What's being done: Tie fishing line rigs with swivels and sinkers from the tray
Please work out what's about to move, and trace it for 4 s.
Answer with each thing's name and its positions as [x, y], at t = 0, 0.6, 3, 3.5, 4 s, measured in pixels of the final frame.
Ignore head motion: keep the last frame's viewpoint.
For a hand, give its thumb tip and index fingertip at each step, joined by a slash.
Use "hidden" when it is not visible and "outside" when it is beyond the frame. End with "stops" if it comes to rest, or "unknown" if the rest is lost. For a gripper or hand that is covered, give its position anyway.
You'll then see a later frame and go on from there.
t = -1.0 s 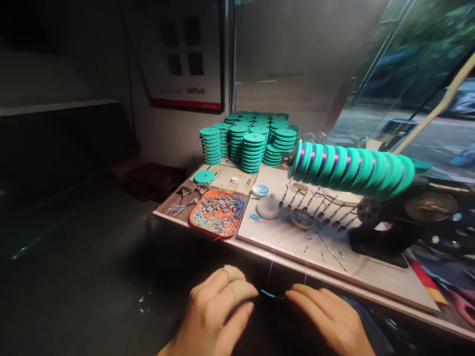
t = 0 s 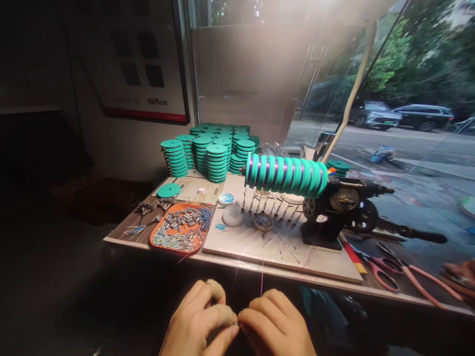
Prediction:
right hand: [246, 319]/[243, 320] [254, 324]/[247, 324] [436, 236]/[428, 222] unknown

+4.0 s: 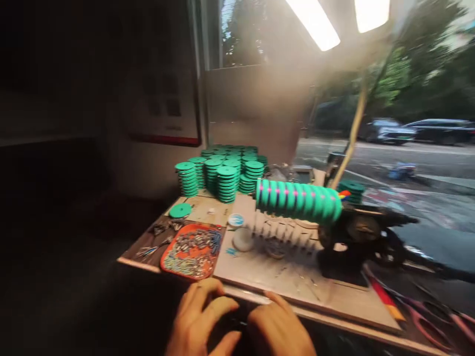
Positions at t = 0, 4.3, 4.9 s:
thin purple fishing line rig with blue sleeve: hidden [246, 322] [243, 289]

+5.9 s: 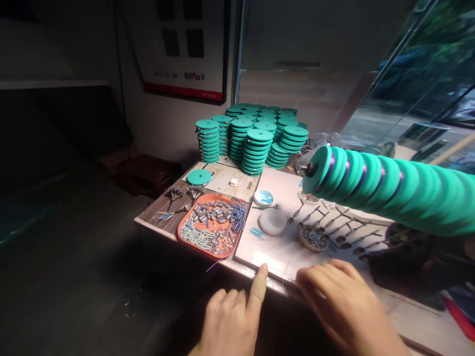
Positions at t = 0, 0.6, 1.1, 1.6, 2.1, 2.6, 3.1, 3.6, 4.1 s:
thin purple fishing line rig with blue sleeve: [292, 282] [324, 292] [327, 292] [331, 308] [331, 308] [330, 320] [331, 314] [326, 313] [321, 319]
left hand: [243, 303]/[260, 267] [241, 294]/[263, 264] [243, 290]/[264, 262] unknown
right hand: [307, 282]/[302, 293] [344, 294]/[337, 307] [346, 294]/[337, 307] [350, 312]/[347, 327] [347, 314]/[341, 318] [342, 319]/[339, 334] [349, 326]/[350, 344] [339, 315]/[336, 329] [336, 316]/[330, 321]

